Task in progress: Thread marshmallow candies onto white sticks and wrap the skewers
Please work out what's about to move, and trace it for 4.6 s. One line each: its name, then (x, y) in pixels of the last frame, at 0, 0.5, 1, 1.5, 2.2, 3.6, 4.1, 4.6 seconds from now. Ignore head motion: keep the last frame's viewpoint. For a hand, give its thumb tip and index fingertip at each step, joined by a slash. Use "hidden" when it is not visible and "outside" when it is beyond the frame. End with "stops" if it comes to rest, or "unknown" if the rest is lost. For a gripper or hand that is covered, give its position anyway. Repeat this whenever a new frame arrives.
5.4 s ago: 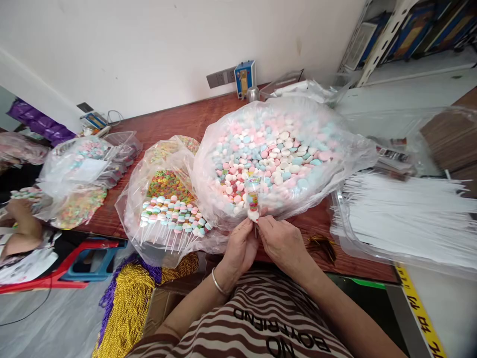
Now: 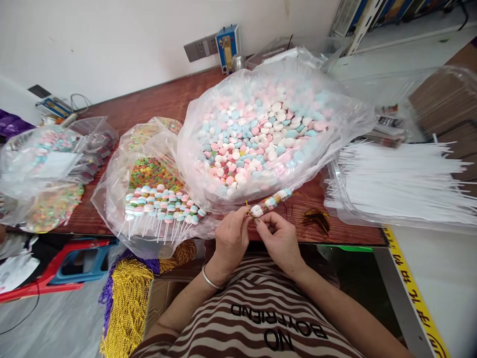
wrapped marshmallow skewer: (270, 203) (253, 190) (265, 202) (265, 281) (241, 215) hidden hidden hidden
clear printed candy wrapper: hidden hidden hidden hidden hidden hidden (355, 104) (451, 51)
left hand: (247, 218)/(251, 209) (252, 212)/(250, 213) (252, 215)/(248, 217) (252, 239)/(257, 247) (195, 229)/(251, 256) unknown
right hand: (256, 220)/(258, 229) (251, 219)/(253, 210) (251, 219)/(251, 221) (251, 242)/(258, 244) (248, 223)/(246, 231) (391, 129)/(368, 138) (344, 123)/(348, 117) (415, 62)/(408, 81)

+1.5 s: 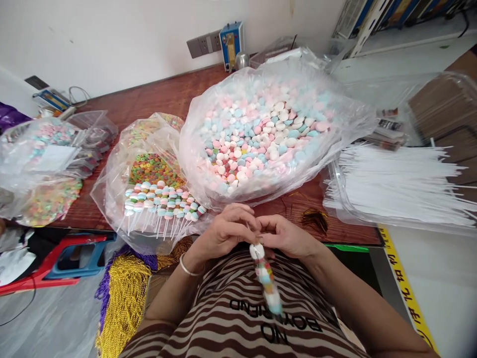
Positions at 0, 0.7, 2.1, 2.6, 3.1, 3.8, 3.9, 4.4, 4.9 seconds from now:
wrapped marshmallow skewer: (265, 276) (243, 212) hidden hidden hidden hidden hidden hidden hidden
clear printed candy wrapper: hidden hidden hidden (356, 106) (453, 56) (210, 222) (203, 228) (139, 268) (139, 244)
left hand: (253, 235)/(258, 244) (198, 225)/(252, 252) unknown
right hand: (252, 238)/(259, 241) (250, 220)/(247, 228) (393, 130)/(370, 139) (345, 124)/(350, 119) (418, 65)/(410, 84) (223, 219)/(229, 222) (213, 227)/(220, 229) (170, 230)/(174, 231) (167, 226)/(176, 231)

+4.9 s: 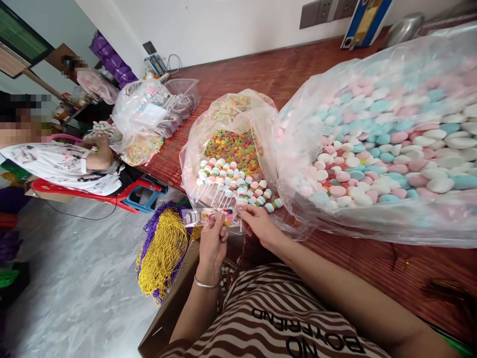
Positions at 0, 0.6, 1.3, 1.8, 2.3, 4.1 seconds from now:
clear printed candy wrapper: (210, 217) (264, 214) (280, 219) (314, 237) (319, 240) hidden
pastel marshmallow skewer: hidden (316, 237) (328, 248) (349, 225) (349, 224) (344, 275)
left hand: (226, 214)/(219, 221) (279, 219)/(266, 222) (296, 222)/(279, 227) (333, 247)/(310, 248) (336, 245)/(323, 241) unknown
right hand: (235, 209)/(243, 219) (327, 269)/(326, 283) (349, 282)/(339, 288) (345, 256)/(330, 252) (344, 257)/(332, 250) (397, 326)/(363, 313)

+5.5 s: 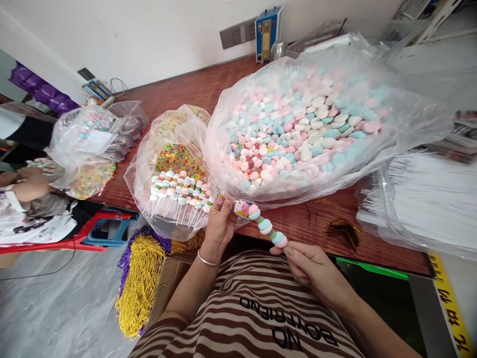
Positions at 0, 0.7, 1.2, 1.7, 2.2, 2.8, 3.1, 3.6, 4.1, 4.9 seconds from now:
clear printed candy wrapper: (231, 204) (233, 198) (239, 190) (241, 185) (230, 191) (232, 188) (233, 189) (236, 187) (243, 190) (249, 196)
pastel marshmallow skewer: (262, 224) (263, 218) (261, 222) (260, 218) (256, 217) (256, 210) (256, 209) (253, 206) (255, 204) (255, 202)
left hand: (232, 200)/(230, 199) (237, 193)/(238, 195) (245, 199)/(251, 197) (219, 190)/(242, 176) (240, 176)/(244, 177) (245, 177)/(254, 180) (230, 177)/(249, 179) (234, 178)/(253, 185) (237, 181)/(259, 186) (245, 182)/(262, 188)
right hand: (284, 244)/(270, 255) (286, 243)/(283, 230) (278, 239)/(268, 251) (276, 237)/(268, 248) (275, 238)/(269, 228) (272, 232)/(268, 223) (275, 231)/(275, 225) (270, 227)/(260, 236) (273, 231)/(264, 240) (272, 228)/(269, 228)

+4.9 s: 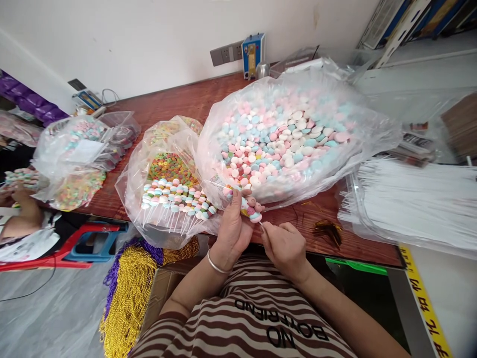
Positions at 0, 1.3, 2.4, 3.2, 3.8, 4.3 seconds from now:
clear printed candy wrapper: (238, 201) (251, 196) (254, 212) (241, 212) (285, 214) (282, 205)
pastel marshmallow skewer: (244, 206) (253, 199) (255, 216) (241, 214) (283, 215) (281, 207)
left hand: (235, 187)/(251, 193) (275, 218)/(274, 202) (271, 239)/(275, 232) (243, 224)/(244, 227) (261, 226)/(267, 219) (267, 221)/(266, 220)
right hand: (262, 230)/(259, 231) (270, 214)/(268, 221) (267, 232)/(261, 236) (320, 207)/(315, 208) (269, 223)/(267, 234) (269, 225)/(267, 226)

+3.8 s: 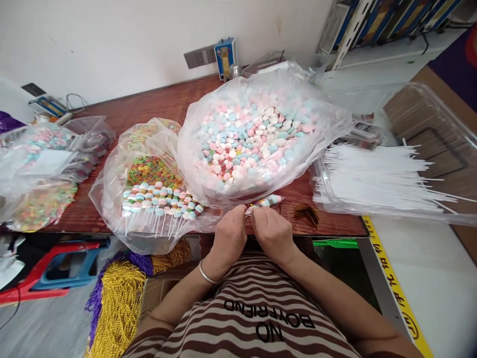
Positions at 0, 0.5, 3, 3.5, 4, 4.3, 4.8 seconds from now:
clear printed candy wrapper: (266, 202) (262, 193) hidden hidden hidden hidden hidden
clear printed candy wrapper: hidden hidden hidden (340, 105) (380, 82) (290, 174) (226, 206)
right hand: (252, 212)/(252, 223) (252, 213)/(250, 214) (239, 246)/(232, 235) (338, 112)/(339, 123) (373, 87)/(367, 98) (284, 181)/(279, 184) (240, 209)/(244, 213)

